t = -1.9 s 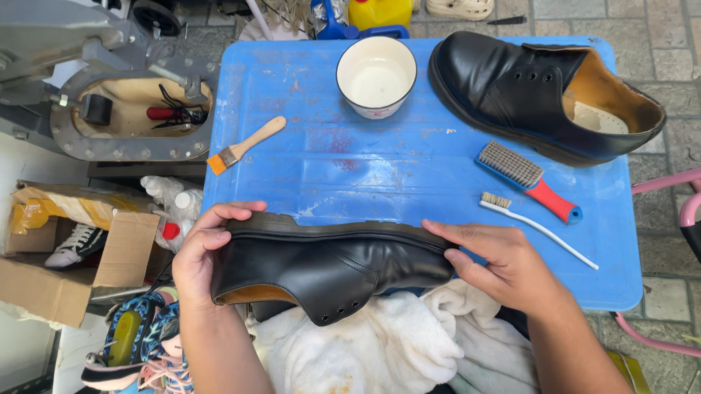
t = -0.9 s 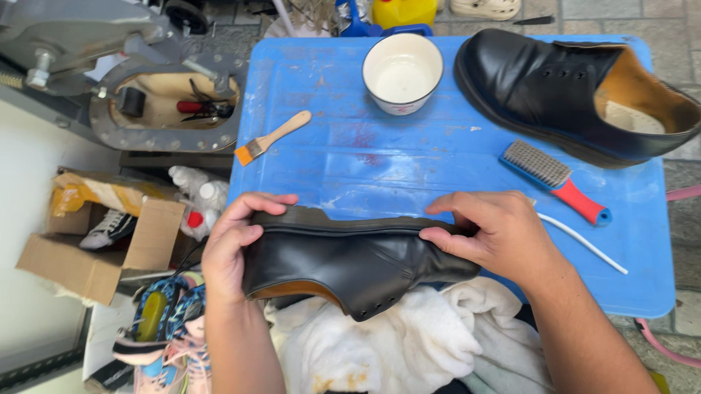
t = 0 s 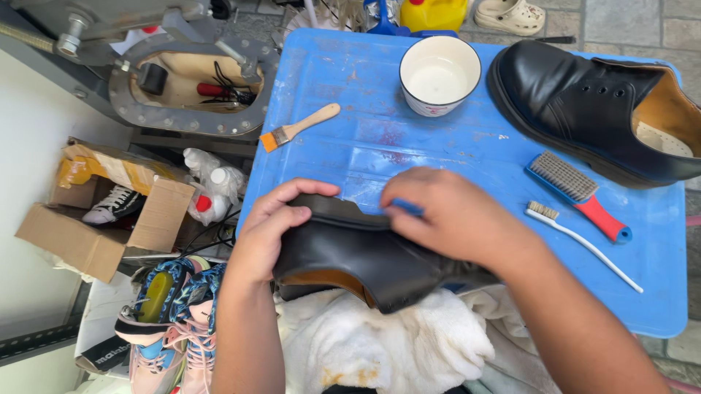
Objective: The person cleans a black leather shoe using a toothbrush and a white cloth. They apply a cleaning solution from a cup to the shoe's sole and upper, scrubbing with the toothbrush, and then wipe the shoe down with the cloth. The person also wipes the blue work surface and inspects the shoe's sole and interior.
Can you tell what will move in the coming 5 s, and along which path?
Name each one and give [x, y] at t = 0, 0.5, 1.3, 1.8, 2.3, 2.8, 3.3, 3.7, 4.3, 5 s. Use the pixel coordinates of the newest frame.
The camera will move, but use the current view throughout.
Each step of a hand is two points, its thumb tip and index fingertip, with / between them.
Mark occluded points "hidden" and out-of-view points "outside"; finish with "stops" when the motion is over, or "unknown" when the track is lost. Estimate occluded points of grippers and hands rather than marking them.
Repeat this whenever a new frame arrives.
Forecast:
black leather shoe: [375, 255] [400, 214] [423, 210] [420, 206] [415, 205] [405, 208] [401, 212] [412, 221] [422, 227] [377, 188]
left hand: [302, 210]/[329, 191] [302, 195]/[331, 189] [416, 243]/[413, 200] [414, 266]/[402, 269] [415, 266]/[400, 272] [406, 251]/[415, 238] [312, 211]/[291, 171] [399, 288]/[343, 218] [434, 301]/[377, 237] [333, 244]/[300, 166]
right hand: [388, 217]/[388, 206] [471, 195]/[460, 177] [465, 214]/[462, 181] [466, 207]/[463, 180] [461, 260]/[469, 205] [461, 243]/[463, 210] [440, 268]/[462, 191] [465, 244]/[476, 199] [475, 230]/[479, 188] [469, 232]/[471, 215]

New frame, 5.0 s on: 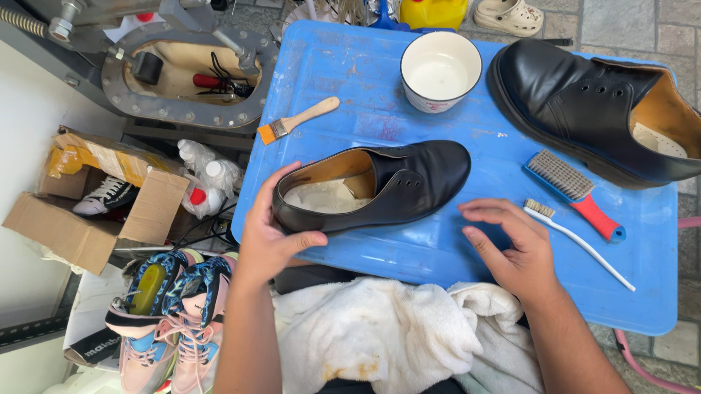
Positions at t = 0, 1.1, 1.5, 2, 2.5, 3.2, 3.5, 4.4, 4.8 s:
stained white cloth: [400, 337] [435, 365] [410, 372] [382, 356] [387, 365] [395, 356] [391, 356] [423, 353] [451, 376]
left hand: [329, 243]/[296, 165] [323, 300]/[312, 297] [397, 323]/[399, 294] [306, 314]/[290, 293] [376, 309]/[382, 284] [249, 308]/[252, 303] [316, 318]/[308, 275] [462, 316]/[474, 291] [470, 359]/[450, 342]
right hand: [464, 233]/[467, 216] [643, 379]/[632, 336] outside/[441, 337] outside [403, 318]/[393, 302] [485, 351]/[471, 328] [451, 323]/[458, 320] [506, 272]/[485, 272] [528, 292]/[510, 311]

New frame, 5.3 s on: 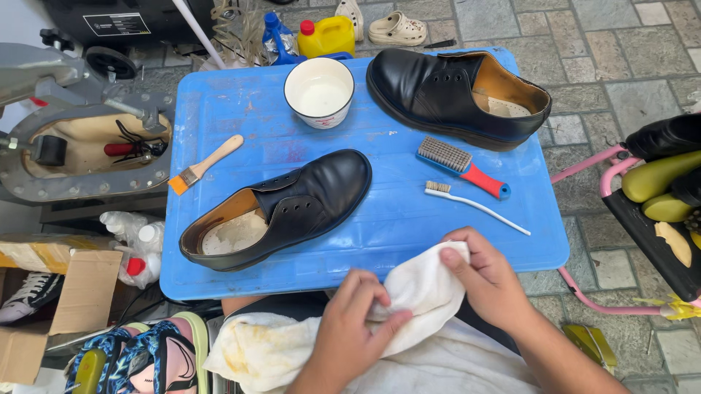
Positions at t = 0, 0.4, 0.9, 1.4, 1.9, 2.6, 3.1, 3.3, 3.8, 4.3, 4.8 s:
black leather shoe: [278, 210] [278, 210] [278, 210] [278, 210] [278, 210] [278, 210] [278, 210] [278, 210] [278, 210] [286, 193] [273, 205]
stained white cloth: [389, 334] [409, 351] [366, 334] [372, 330] [370, 320] [373, 316] [379, 327] [358, 321] stops
white toothbrush: [479, 205] [479, 205] [479, 205] [479, 205] [479, 205] [479, 205] [485, 200] [446, 196] [372, 86] [361, 84] [373, 91]
left hand: [405, 316]/[381, 295] [391, 385]/[413, 303] [289, 368]/[297, 346] [346, 357]/[333, 294] [363, 286]/[364, 267] [333, 266]/[339, 256] [357, 316]/[365, 305] unknown
right hand: [448, 252]/[440, 252] [453, 312]/[438, 314] [391, 315]/[380, 257] [392, 236]/[395, 209] [415, 225]/[409, 208] [412, 259]/[397, 253] [477, 211]/[480, 196] [452, 208]/[438, 193] [369, 94]/[358, 83] [359, 87]/[353, 78] [369, 92]/[365, 87]

